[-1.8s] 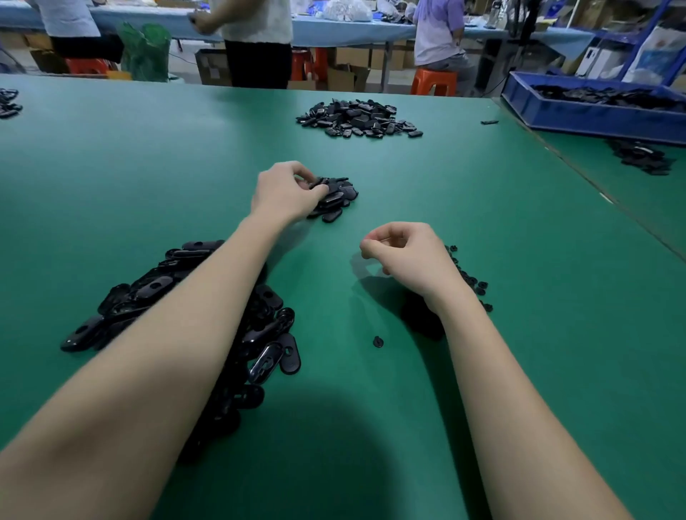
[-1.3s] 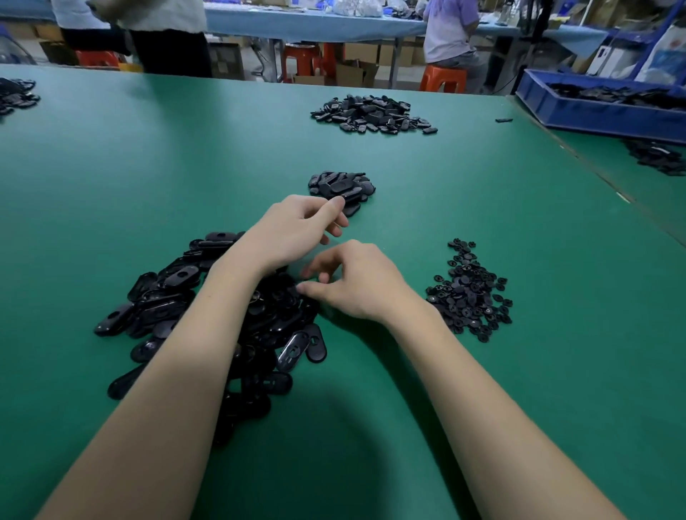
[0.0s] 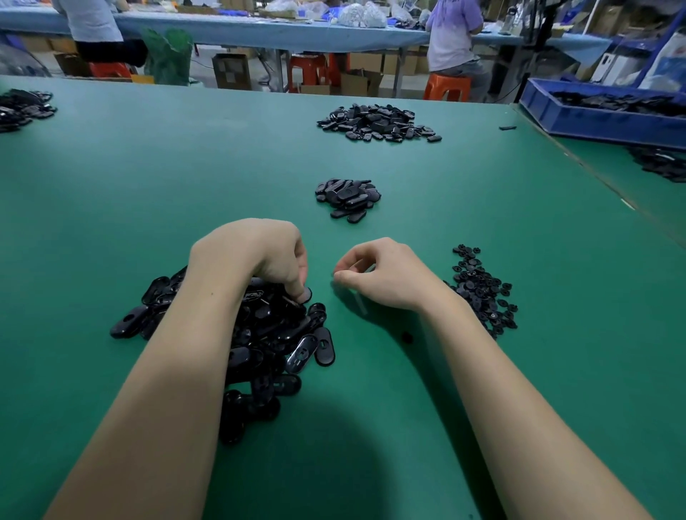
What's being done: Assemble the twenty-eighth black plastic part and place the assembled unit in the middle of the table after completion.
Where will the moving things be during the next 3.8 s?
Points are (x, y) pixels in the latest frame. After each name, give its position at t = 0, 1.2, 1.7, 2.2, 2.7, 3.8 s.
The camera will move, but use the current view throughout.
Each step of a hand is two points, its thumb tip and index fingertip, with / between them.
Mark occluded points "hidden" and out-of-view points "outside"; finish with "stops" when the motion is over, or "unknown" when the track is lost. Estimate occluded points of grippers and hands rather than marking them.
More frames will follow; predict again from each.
black oval plastic shell: (300, 295) (382, 244) (382, 242) (383, 236) stops
small black plastic button: (406, 338) (409, 312) (390, 244) (387, 236) hidden hidden
left hand: (304, 301)/(297, 288) (371, 247)/(375, 241) (372, 244)/(376, 238) (369, 239)/(378, 231) (374, 238)/(385, 232) (380, 246)/(382, 238)
right hand: (337, 273)/(336, 277) (405, 317)/(399, 300) (392, 248)/(394, 246) (398, 232)/(395, 231) (390, 235)/(395, 236) (386, 241)/(396, 245)

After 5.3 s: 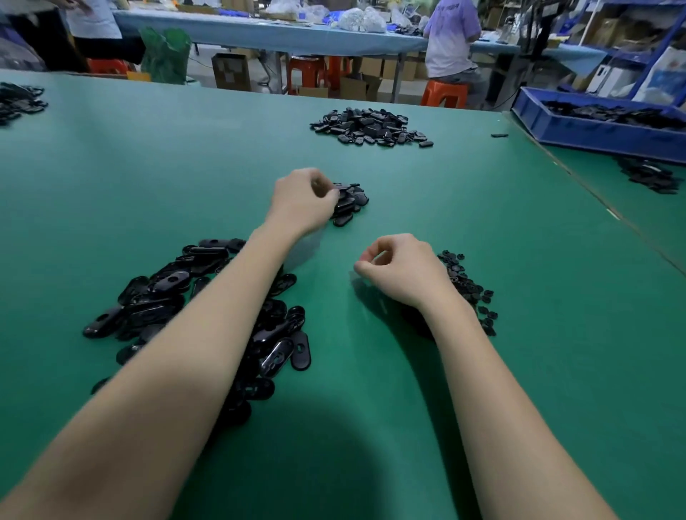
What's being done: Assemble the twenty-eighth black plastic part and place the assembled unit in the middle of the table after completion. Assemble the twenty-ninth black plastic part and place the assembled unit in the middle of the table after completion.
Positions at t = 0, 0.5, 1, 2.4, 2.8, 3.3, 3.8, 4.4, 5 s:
black oval plastic shell: hidden (307, 280) (371, 259) (364, 234) (368, 239) (367, 235) (363, 237) stops
small black plastic button: (397, 300) (397, 300) (397, 300) (375, 245) (373, 241) hidden hidden hidden hidden
left hand: (334, 190)/(335, 191) (322, 219)/(339, 233) (367, 263)/(371, 250) (361, 246)/(365, 221) (365, 250)/(369, 227) (365, 242)/(363, 224) (358, 248)/(354, 232) (357, 251)/(360, 238) (356, 247)/(359, 236)
right hand: (359, 262)/(363, 266) (315, 272)/(316, 273) (380, 243)/(381, 254) (377, 244)/(378, 245) (373, 238)/(379, 240) (370, 230)/(381, 240) (369, 245)/(376, 243) (364, 246)/(377, 247) (363, 244)/(376, 246)

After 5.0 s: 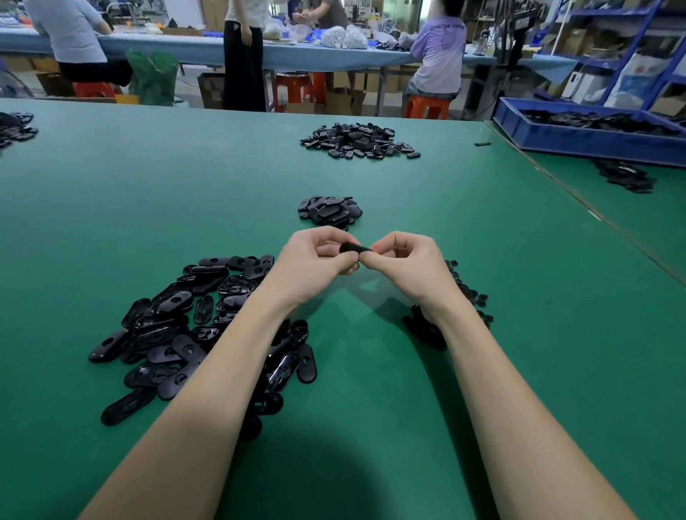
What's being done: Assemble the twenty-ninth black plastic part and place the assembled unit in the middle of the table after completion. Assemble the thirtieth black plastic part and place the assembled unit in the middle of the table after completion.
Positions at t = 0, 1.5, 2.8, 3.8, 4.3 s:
small black plastic button: hidden hidden (402, 322) (366, 256) hidden
left hand: (354, 259)/(356, 248) (333, 244)/(336, 257) (353, 256)/(361, 252) (356, 263)/(359, 248) (358, 266)/(360, 247)
right hand: (360, 256)/(373, 257) (317, 321)/(308, 311) (399, 325)/(403, 314) (370, 249)/(370, 249) (366, 254)/(370, 255)

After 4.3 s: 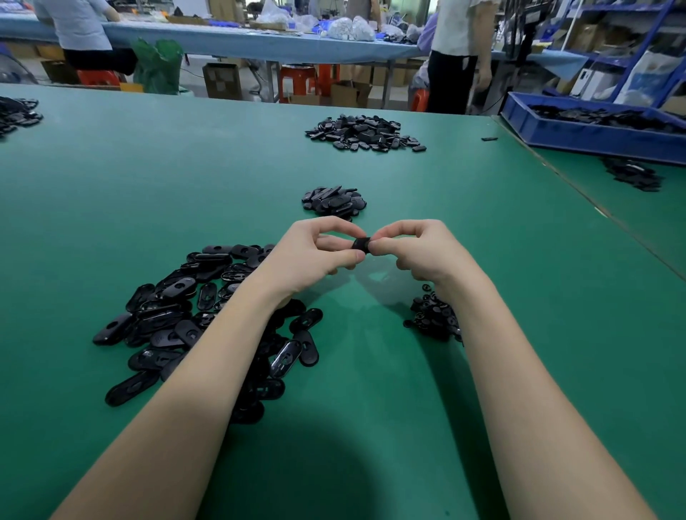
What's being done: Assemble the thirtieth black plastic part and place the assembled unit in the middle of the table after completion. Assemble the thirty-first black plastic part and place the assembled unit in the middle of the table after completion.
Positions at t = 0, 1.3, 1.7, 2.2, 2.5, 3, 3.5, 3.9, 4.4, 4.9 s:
black oval plastic shell: (361, 244) (362, 255) (358, 247) (360, 249) (364, 246) (335, 197) hidden hidden hidden hidden
black oval plastic shell: (307, 319) (307, 319) (307, 319) (307, 319) (307, 319) (307, 319) (307, 319) (307, 319) (358, 259) (359, 258)
left hand: (362, 257)/(364, 238) (352, 256)/(357, 252) (358, 257)/(361, 249) (360, 257)/(361, 252) (363, 256)/(365, 244) (342, 194)/(335, 192) (329, 194)/(321, 186) (342, 235)/(345, 238) (357, 245)/(361, 252) (346, 262)/(359, 252)
right hand: (370, 245)/(374, 246) (363, 254)/(369, 255) (366, 251)/(373, 253) (362, 252)/(373, 251) (372, 246)/(379, 243) (372, 252)/(374, 254) (360, 260)/(362, 263) (315, 317)/(313, 306) (368, 260)/(373, 256) (417, 296)/(419, 295)

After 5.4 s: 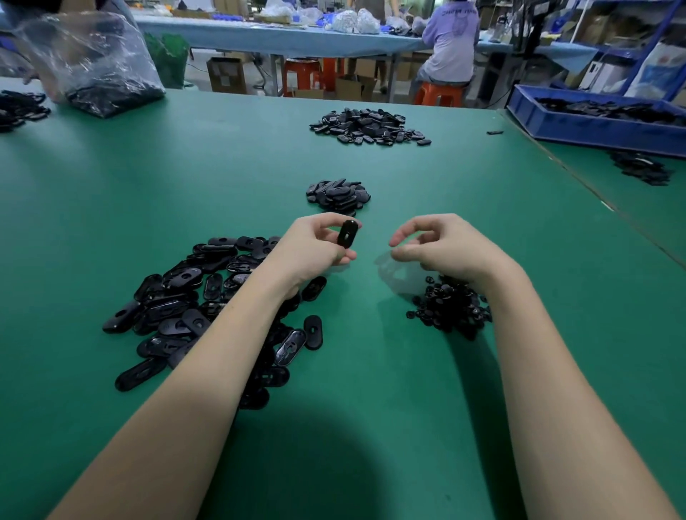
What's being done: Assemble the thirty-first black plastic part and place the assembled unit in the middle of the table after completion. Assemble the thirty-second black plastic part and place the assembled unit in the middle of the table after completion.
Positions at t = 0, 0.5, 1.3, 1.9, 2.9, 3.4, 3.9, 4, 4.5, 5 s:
black oval plastic shell: (347, 234) (369, 237) (369, 238) (368, 235) (365, 237) (351, 230) (362, 213) stops
black oval plastic shell: (314, 288) (314, 288) (314, 288) (314, 288) (314, 288) (314, 288) (314, 288) (312, 292) (354, 246) (372, 242)
small black plastic button: (393, 252) (373, 244) hidden hidden hidden hidden hidden hidden hidden hidden
left hand: (339, 254)/(358, 231) (365, 244)/(374, 231) (372, 252)/(362, 231) (371, 251)/(361, 229) (363, 248)/(364, 240) (350, 234)/(350, 224) (338, 289)/(319, 269) (332, 290)/(319, 270) (338, 248)/(358, 237) (360, 245)/(359, 237)
right hand: (391, 253)/(392, 250) (374, 246)/(380, 242) (378, 240)/(378, 240) (372, 235)/(379, 230) (373, 243)/(380, 244) (357, 234)/(361, 227) (363, 209)/(375, 215) (364, 210)/(378, 212) (406, 285)/(408, 281) (414, 296)/(411, 291)

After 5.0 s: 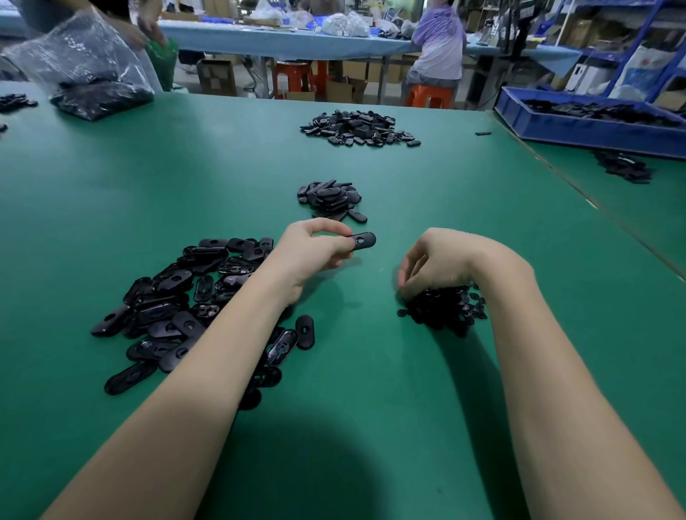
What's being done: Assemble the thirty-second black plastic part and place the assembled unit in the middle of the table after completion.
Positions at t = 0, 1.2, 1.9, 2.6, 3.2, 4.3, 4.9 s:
black oval plastic shell: (361, 241) (362, 238) (355, 234) (349, 230) (348, 221) (351, 225) hidden
black oval plastic shell: hidden hidden hidden hidden (284, 297) (332, 254) (345, 227)
small black plastic button: (402, 294) (367, 238) hidden hidden hidden hidden hidden
small black plastic button: (402, 313) (402, 313) (402, 313) (402, 313) (402, 313) (402, 313) (387, 294)
left hand: (350, 246)/(350, 237) (350, 246)/(358, 234) (356, 245)/(355, 234) (335, 229)/(340, 227) (301, 225)/(315, 233) (336, 237)/(344, 237) (340, 246)/(346, 219)
right hand: (405, 295)/(402, 290) (363, 233)/(374, 230) (363, 239)/(372, 240) (357, 237)/(357, 227) (351, 226)/(350, 223) (395, 299)/(393, 290) (385, 294)/(391, 291)

